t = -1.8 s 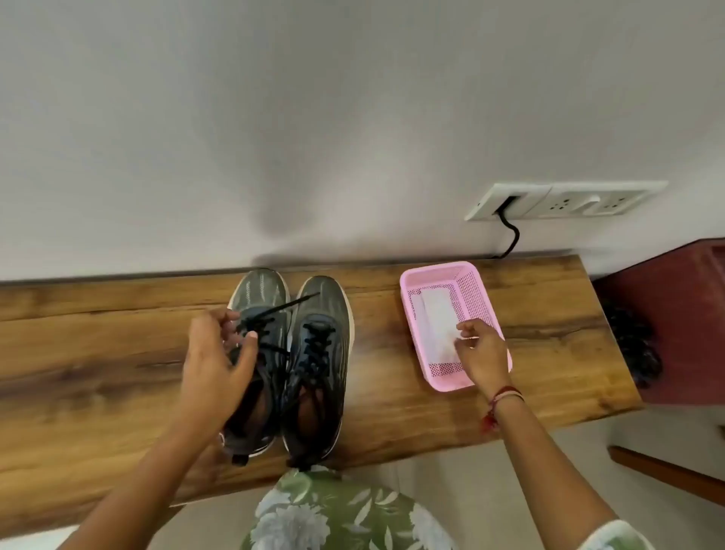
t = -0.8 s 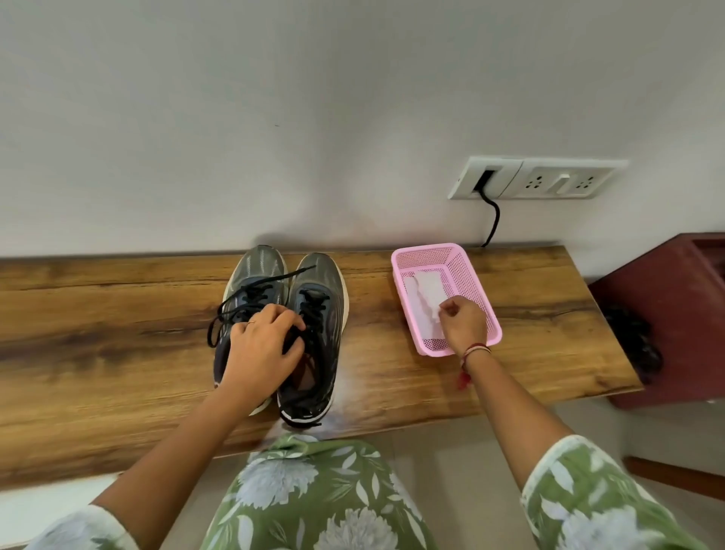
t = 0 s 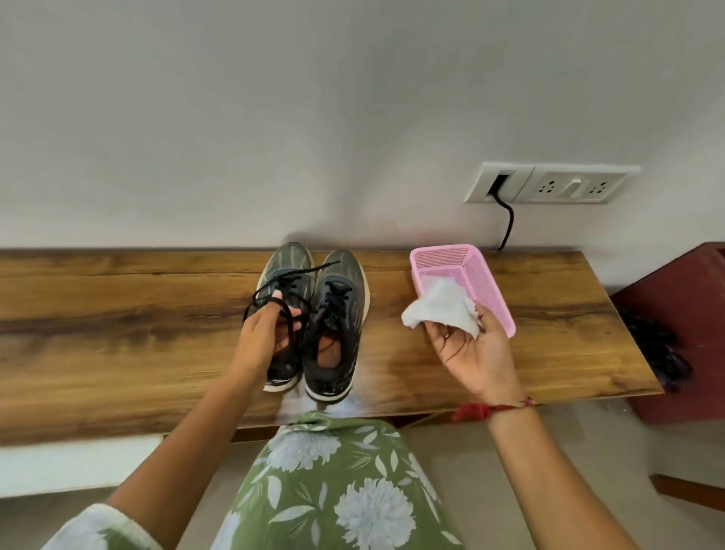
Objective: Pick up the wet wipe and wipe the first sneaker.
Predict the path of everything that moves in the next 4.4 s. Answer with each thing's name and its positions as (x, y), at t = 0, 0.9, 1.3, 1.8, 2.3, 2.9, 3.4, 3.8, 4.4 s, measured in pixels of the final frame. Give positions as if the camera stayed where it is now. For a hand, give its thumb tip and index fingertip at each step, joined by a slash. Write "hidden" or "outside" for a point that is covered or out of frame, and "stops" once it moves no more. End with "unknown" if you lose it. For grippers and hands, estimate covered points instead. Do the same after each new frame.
black and grey sneaker: (335, 324) (339, 316) (341, 316) (368, 373) (371, 398) (363, 375) (350, 358) (363, 376) (385, 370)
white wet wipe: (443, 306) (422, 406) (419, 402) (521, 421) (513, 447) (480, 413) (378, 419) (397, 409) (563, 398)
left hand: (277, 296)/(299, 310) (350, 369)/(337, 348) (353, 353)/(338, 366) (339, 379)/(365, 365) (374, 477)/(372, 419) (348, 416)/(358, 394) (349, 401)/(352, 403) (369, 412)/(376, 418) (361, 406)/(374, 378)
right hand: (471, 298)/(448, 288) (432, 421)/(412, 379) (421, 408)/(411, 376) (518, 422)/(505, 376) (504, 444)/(503, 394) (473, 399)/(488, 375) (414, 432)/(383, 390) (424, 424)/(397, 379) (544, 395)/(551, 364)

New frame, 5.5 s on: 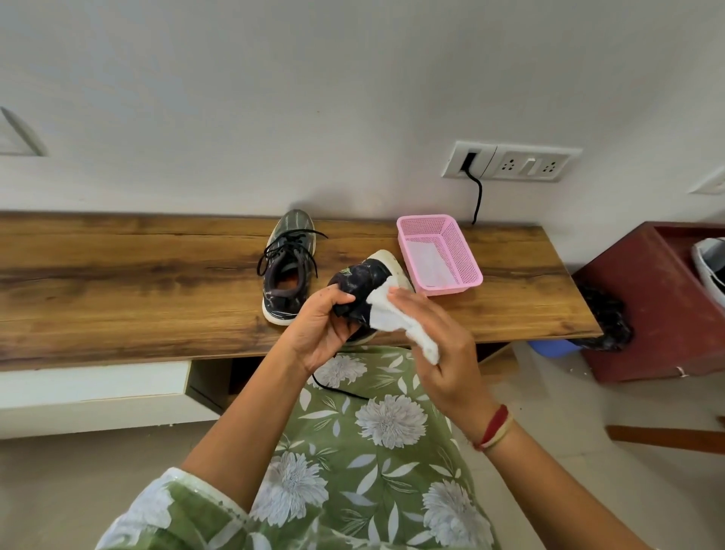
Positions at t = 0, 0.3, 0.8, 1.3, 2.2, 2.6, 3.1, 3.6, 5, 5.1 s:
black and grey sneaker: (365, 288) (372, 293) (363, 287) (379, 280) (373, 279) (382, 293) (364, 314) (360, 315) (353, 320) (354, 321)
white wet wipe: (397, 315) (458, 286) (377, 315) (376, 322) (375, 323) (451, 288) (386, 317) (389, 324) (382, 339) (384, 338)
left hand: (359, 298)/(365, 281) (357, 300)/(367, 283) (371, 312)/(381, 288) (361, 309)/(374, 280) (358, 298)/(371, 268) (360, 309)/(386, 284) (362, 332)/(387, 317) (356, 333)/(382, 321) (347, 307)/(357, 310) (346, 307)/(354, 308)
right hand: (406, 327)/(389, 290) (460, 281)/(452, 265) (397, 326)/(378, 288) (391, 334)/(373, 290) (377, 336)/(375, 292) (447, 288)/(447, 267) (405, 341)/(379, 299) (397, 347)/(382, 307) (388, 359)/(374, 322) (392, 363)/(375, 321)

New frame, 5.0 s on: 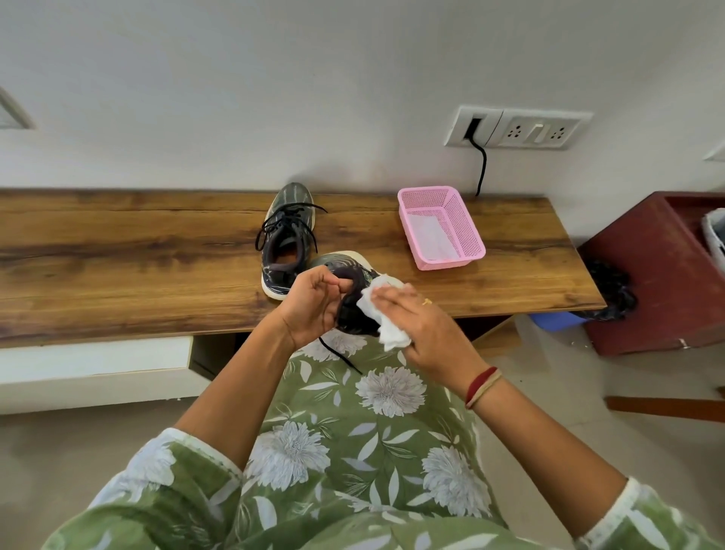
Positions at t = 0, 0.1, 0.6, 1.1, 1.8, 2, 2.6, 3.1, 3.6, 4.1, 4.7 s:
black and grey sneaker: (352, 293) (354, 293) (355, 304) (340, 313) (336, 324) (336, 323) stops
white wet wipe: (382, 311) (384, 310) (450, 266) (399, 296) (358, 340) (351, 364) (344, 380) (360, 333) (371, 334) (341, 349) (337, 364)
left hand: (346, 278)/(356, 282) (345, 279)/(353, 281) (362, 271)/(363, 292) (342, 306)/(350, 305) (342, 305)/(343, 322) (342, 305)/(342, 325) (345, 300)/(344, 323) (343, 293)/(342, 320) (344, 293)/(343, 319) (346, 295)/(346, 322) (341, 294)/(340, 323)
right hand: (388, 331)/(373, 293) (393, 334)/(374, 293) (444, 264)/(441, 244) (395, 296)/(384, 280) (377, 360)/(352, 329) (367, 375)/(337, 345) (365, 391)/(330, 357) (370, 349)/(352, 318) (383, 351)/(363, 314) (354, 377)/(332, 335) (354, 381)/(330, 340)

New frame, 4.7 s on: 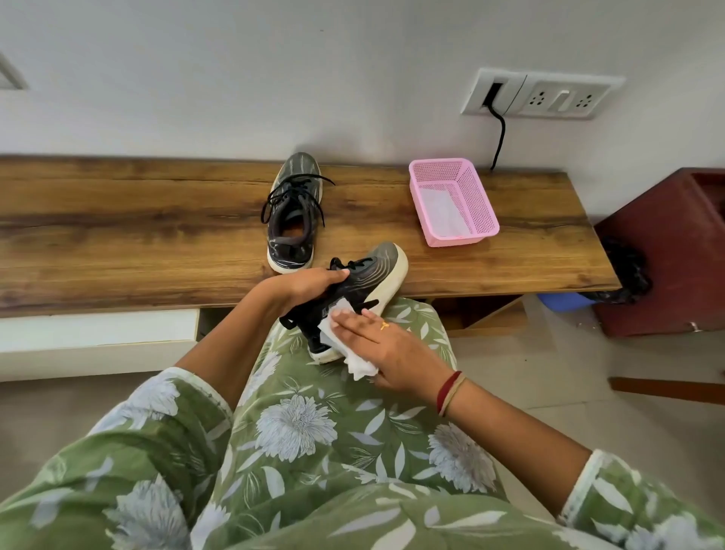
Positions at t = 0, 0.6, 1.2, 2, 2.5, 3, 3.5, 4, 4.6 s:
black and grey sneaker: (347, 295) (352, 307) (347, 300) (344, 301) (378, 242) (384, 228) (390, 186) (398, 176) (387, 164)
white wet wipe: (344, 340) (441, 268) (346, 322) (437, 268) (359, 294) (382, 272) (355, 256) (379, 228) (372, 201)
left hand: (349, 269)/(347, 299) (356, 283)/(348, 300) (345, 275)/(339, 294) (331, 274)/(330, 288) (341, 235)/(345, 261) (346, 212)/(343, 236) (328, 156)/(324, 220) (343, 143)/(337, 218) (330, 111)/(323, 197)
right hand: (361, 357)/(337, 315) (434, 267)/(435, 260) (366, 341)/(342, 306) (436, 264)/(434, 254) (369, 321)/(346, 273) (393, 289)/(378, 239) (362, 278)/(340, 216) (375, 255)/(367, 184) (368, 226)/(369, 158)

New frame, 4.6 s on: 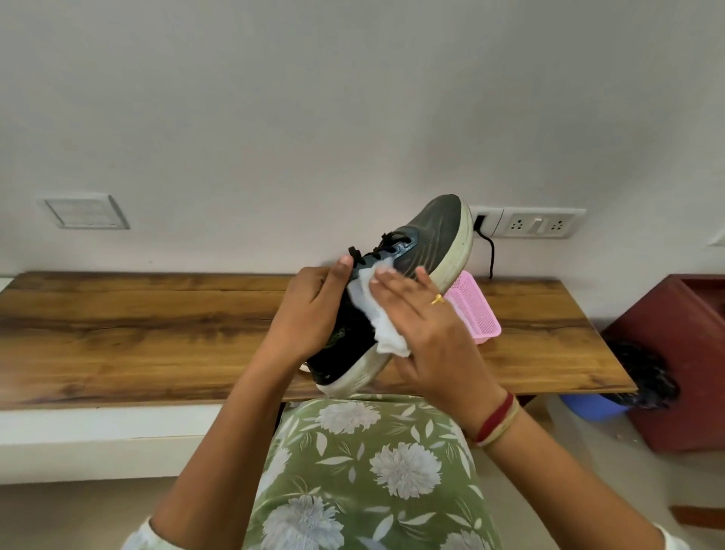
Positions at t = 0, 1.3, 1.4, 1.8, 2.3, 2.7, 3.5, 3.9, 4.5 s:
black and grey sneaker: (385, 284) (380, 304) (378, 298) (378, 301) (374, 313) (373, 314) (376, 308) (377, 321) (380, 318)
white wet wipe: (376, 307) (419, 281) (413, 286) (375, 328) (373, 331) (366, 337) (355, 358) (366, 324) (381, 322)
left hand: (348, 253)/(342, 306) (372, 314)/(382, 303) (367, 321)/(379, 301) (368, 327)/(379, 308) (347, 274)/(372, 301) (340, 272)/(365, 300) (332, 269)/(367, 304) (338, 264)/(375, 305) (338, 256)/(384, 302)
right hand: (373, 325)/(374, 279) (430, 298)/(409, 269) (423, 309)/(402, 276) (365, 355)/(368, 304) (377, 355)/(367, 307) (373, 358)/(366, 307) (373, 374)/(352, 327) (371, 342)/(368, 294) (384, 342)/(384, 294)

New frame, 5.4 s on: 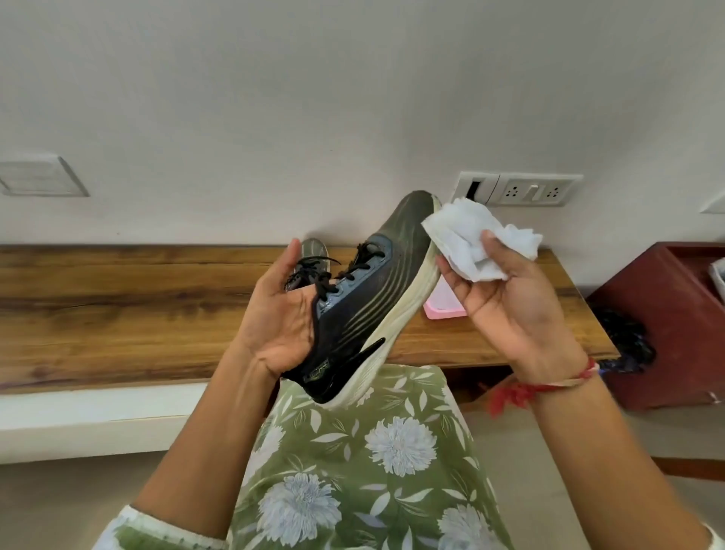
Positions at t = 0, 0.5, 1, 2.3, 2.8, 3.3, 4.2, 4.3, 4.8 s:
black and grey sneaker: (368, 297) (368, 294) (353, 302) (355, 290) (353, 302) (345, 315) (347, 314) (348, 316) (343, 320)
white wet wipe: (476, 238) (379, 317) (369, 306) (456, 247) (378, 300) (375, 311) (356, 342) (361, 329) (394, 297)
left hand: (304, 239)/(373, 274) (298, 236)/(375, 268) (303, 238)/(367, 271) (272, 232)/(357, 266) (275, 238)/(360, 274) (279, 247)/(355, 287) (290, 252)/(356, 292) (291, 253)/(356, 295) (277, 251)/(349, 285)
right hand: (478, 234)/(468, 221) (385, 337)/(371, 292) (378, 331)/(359, 287) (446, 257)/(441, 216) (382, 324)/(375, 275) (379, 333)/(374, 287) (372, 352)/(348, 311) (368, 340)/(361, 297) (400, 310)/(394, 263)

